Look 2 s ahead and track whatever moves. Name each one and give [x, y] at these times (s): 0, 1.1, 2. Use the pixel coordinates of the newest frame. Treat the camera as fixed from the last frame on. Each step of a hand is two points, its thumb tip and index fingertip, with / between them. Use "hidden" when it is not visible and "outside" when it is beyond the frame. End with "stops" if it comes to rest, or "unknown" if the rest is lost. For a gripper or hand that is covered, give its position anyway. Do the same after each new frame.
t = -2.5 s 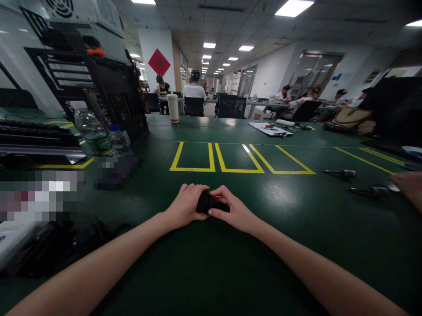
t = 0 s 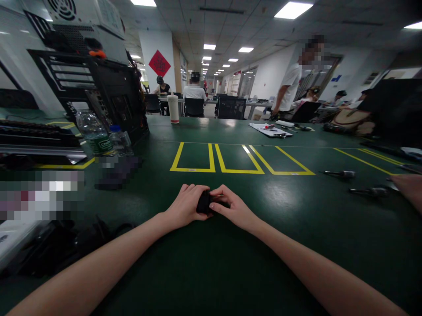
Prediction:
right hand: [213, 206]/[211, 196] [213, 207]/[211, 197] [213, 214]/[209, 198]

